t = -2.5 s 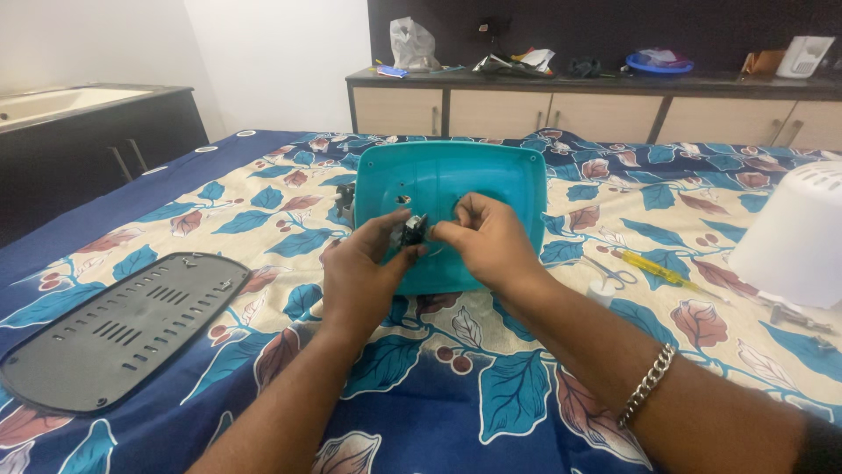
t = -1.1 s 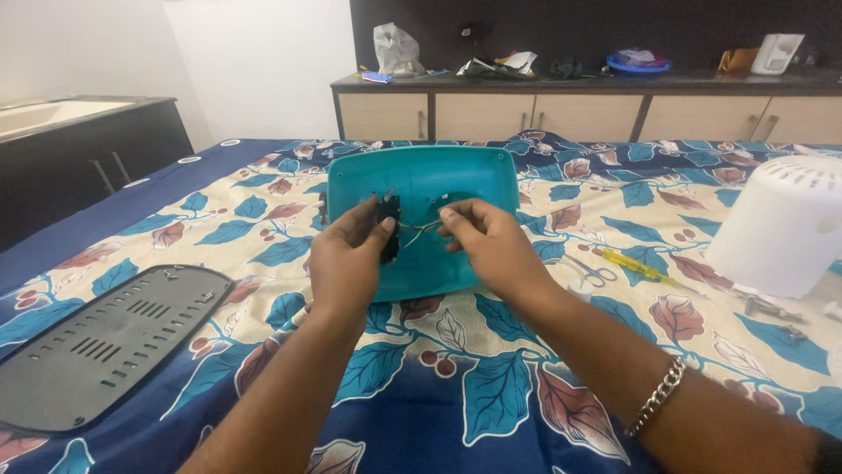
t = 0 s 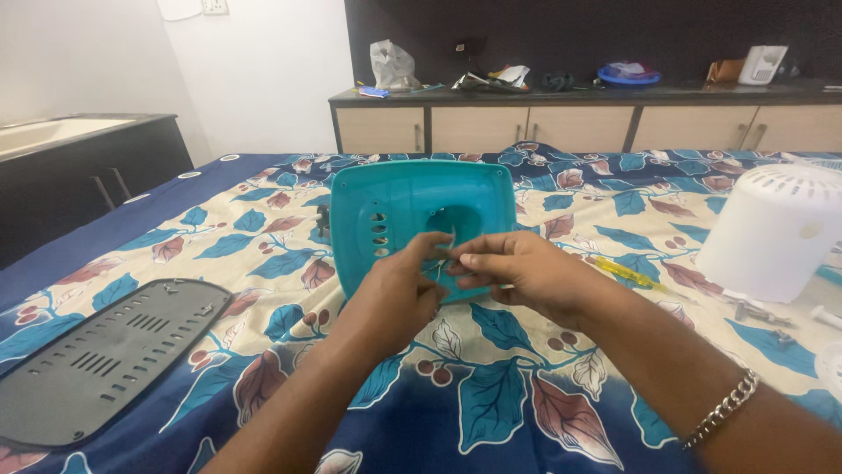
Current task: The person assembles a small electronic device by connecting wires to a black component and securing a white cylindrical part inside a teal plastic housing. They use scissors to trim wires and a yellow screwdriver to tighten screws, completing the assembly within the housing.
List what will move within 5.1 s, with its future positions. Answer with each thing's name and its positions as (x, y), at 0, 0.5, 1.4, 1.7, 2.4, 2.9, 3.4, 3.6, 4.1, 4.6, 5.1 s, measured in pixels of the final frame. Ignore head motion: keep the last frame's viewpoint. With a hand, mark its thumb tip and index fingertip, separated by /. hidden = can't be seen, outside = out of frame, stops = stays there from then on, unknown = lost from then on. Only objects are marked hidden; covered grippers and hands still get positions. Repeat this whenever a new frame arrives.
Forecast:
black switch block with wires: hidden hidden (421, 307) (414, 293) (405, 279) (401, 277) (396, 268) (394, 264) (394, 259) hidden hidden
white cylindrical capacitor with leads: hidden (564, 308) (524, 322) (522, 324) (525, 314) (526, 316) (507, 326) (499, 333) (467, 342) (456, 338) (472, 338)
left hand: (439, 294)/(444, 243) (454, 269)/(454, 260) (425, 251)/(426, 245) (400, 239)/(399, 239) (416, 286)/(393, 242) (409, 273)/(393, 233) (439, 267)/(426, 254) (462, 270)/(454, 300) (459, 267)/(466, 260) (456, 264)/(461, 248) (452, 263)/(458, 255)
right hand: (467, 257)/(452, 262) (544, 258)/(542, 242) (508, 257)/(490, 272) (499, 264)/(479, 276) (515, 254)/(510, 260) (509, 256)/(500, 261) (499, 260)/(489, 251) (496, 259)/(484, 256) (481, 265)/(469, 267) (473, 262)/(463, 261) (471, 266)/(460, 265)

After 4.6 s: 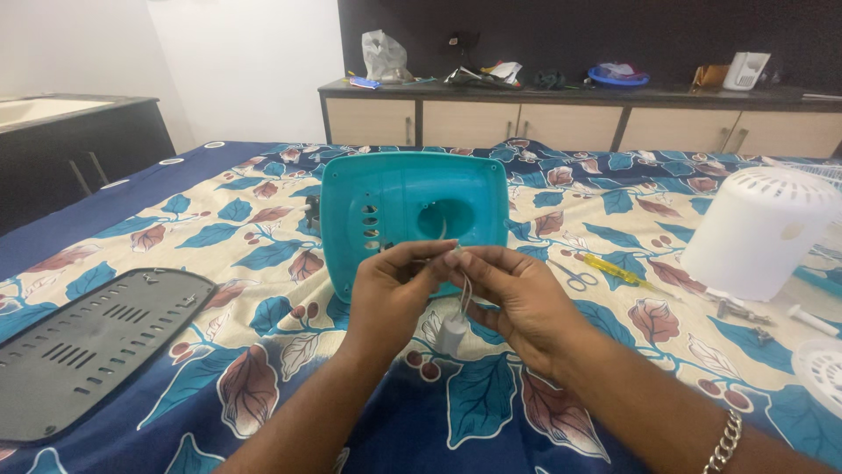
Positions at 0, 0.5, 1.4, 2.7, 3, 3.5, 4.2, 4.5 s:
white cylindrical capacitor with leads: (450, 334) (465, 335) (496, 328) (493, 338) (490, 337) (489, 335) (482, 326) (481, 326)
left hand: (451, 259)/(456, 244) (447, 258)/(453, 251) (436, 264)/(422, 223) (441, 277)/(442, 265) (439, 277)/(438, 269) (439, 275)/(442, 270) (439, 263)/(443, 259) (440, 264)/(444, 262)
right hand: (468, 258)/(458, 258) (466, 262)/(454, 261) (458, 258)/(449, 266) (460, 275)/(451, 275) (456, 273)/(452, 271) (456, 280)/(451, 280) (451, 273)/(456, 257) (449, 271)/(456, 256)

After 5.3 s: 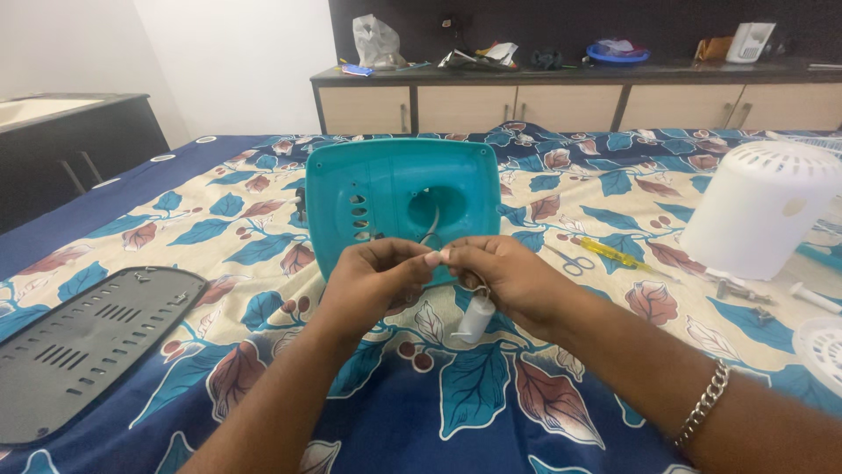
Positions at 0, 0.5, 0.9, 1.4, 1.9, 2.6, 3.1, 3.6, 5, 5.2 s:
white cylindrical capacitor with leads: (475, 319) (474, 340) (482, 347) (488, 345) (493, 342) (514, 320) (528, 305) (525, 319) (512, 322) (519, 320)
left hand: (432, 258)/(434, 261) (424, 262)/(433, 247) (425, 265)/(431, 259) (434, 267)/(425, 287) (426, 263)/(437, 236) (445, 254)/(439, 264) (455, 246)/(456, 218) (453, 252)/(453, 253) (441, 255)/(431, 280) (425, 250)/(427, 242)
right hand: (448, 254)/(442, 271) (454, 251)/(445, 263) (453, 260)/(453, 273) (446, 281)/(447, 266) (449, 253)/(449, 267) (463, 273)/(462, 255) (482, 230)/(481, 243) (466, 250)/(467, 263) (459, 266)/(458, 263) (467, 246)/(465, 257)

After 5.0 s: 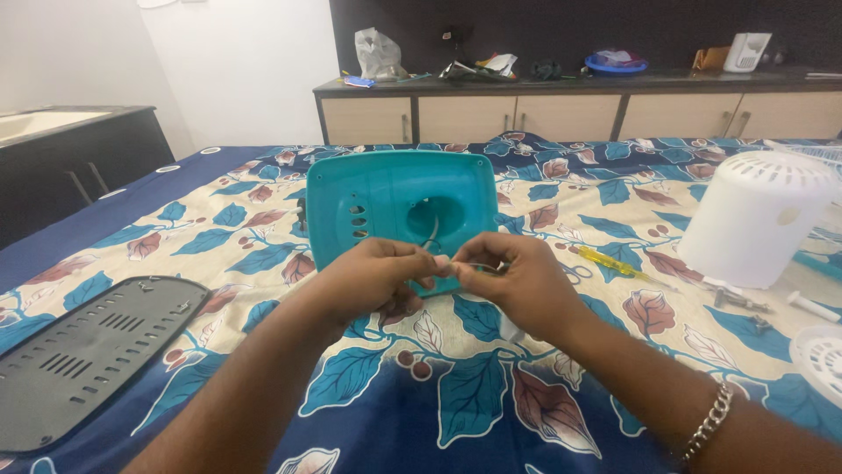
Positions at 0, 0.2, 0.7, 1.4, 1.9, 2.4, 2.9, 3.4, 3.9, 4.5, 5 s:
black switch block with wires: (399, 307) (399, 307) (399, 307) (399, 307) (399, 307) (399, 307) (399, 307) (399, 307) (390, 292) stops
white cylindrical capacitor with leads: (510, 329) (517, 327) (513, 334) (527, 329) (516, 334) (511, 318) (506, 302) (482, 295) (449, 300) (457, 301) (456, 291)
left hand: (440, 263)/(430, 287) (425, 258)/(426, 250) (441, 274)/(437, 268) (436, 269)/(433, 248) (438, 280)/(435, 274) (442, 283)/(440, 301) (441, 257)/(445, 231) (424, 241)/(425, 233) (409, 235)/(381, 210) (405, 239)/(380, 201) (405, 238)/(401, 206)
right hand: (458, 274)/(458, 270) (466, 254)/(464, 265) (455, 273)/(455, 279) (470, 258)/(470, 271) (456, 280)/(458, 280) (459, 300)/(464, 287) (484, 242)/(480, 239) (462, 225)/(454, 227) (429, 230)/(421, 235) (425, 239)/(418, 244) (427, 238)/(422, 239)

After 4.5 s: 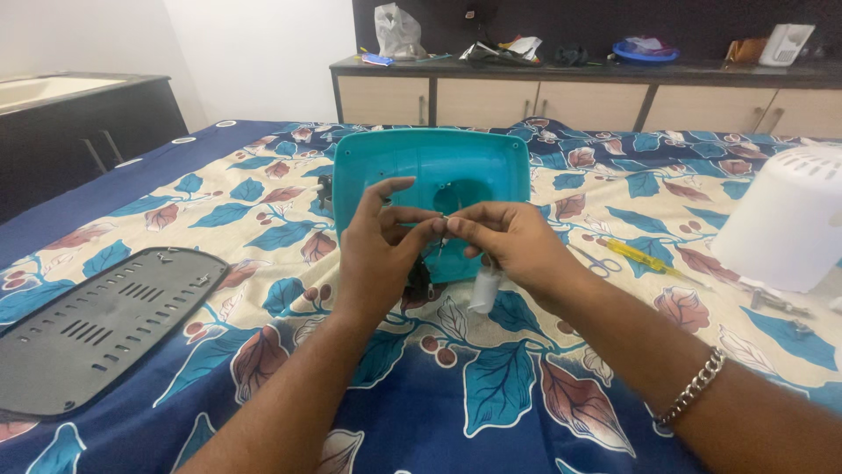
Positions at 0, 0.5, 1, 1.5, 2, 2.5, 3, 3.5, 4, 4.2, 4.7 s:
black switch block with wires: (417, 276) (418, 273) (421, 281) (423, 283) (421, 281) (414, 259) (420, 261) (420, 261) (416, 250) (418, 264) (423, 276)
white cylindrical capacitor with leads: (484, 291) (484, 281) (468, 286) (472, 284) (467, 288) (479, 287) (487, 291) (504, 289) (499, 286) (501, 282) (502, 291)
left hand: (434, 224)/(409, 183) (434, 223)/(430, 189) (445, 230)/(427, 194) (440, 226)/(413, 191) (439, 228)/(407, 193) (437, 229)/(409, 190) (444, 231)/(427, 205) (443, 234)/(429, 199) (435, 235)/(419, 200) (439, 234)/(411, 198) (440, 237)/(438, 221)
right hand: (454, 225)/(445, 230) (456, 224)/(449, 225) (465, 209)/(452, 218) (461, 216)/(450, 219) (458, 217)/(447, 226) (460, 221)/(451, 230) (464, 227)/(454, 238) (463, 237)/(456, 239) (460, 241)/(449, 239) (454, 239)/(443, 235) (465, 232)/(452, 244)

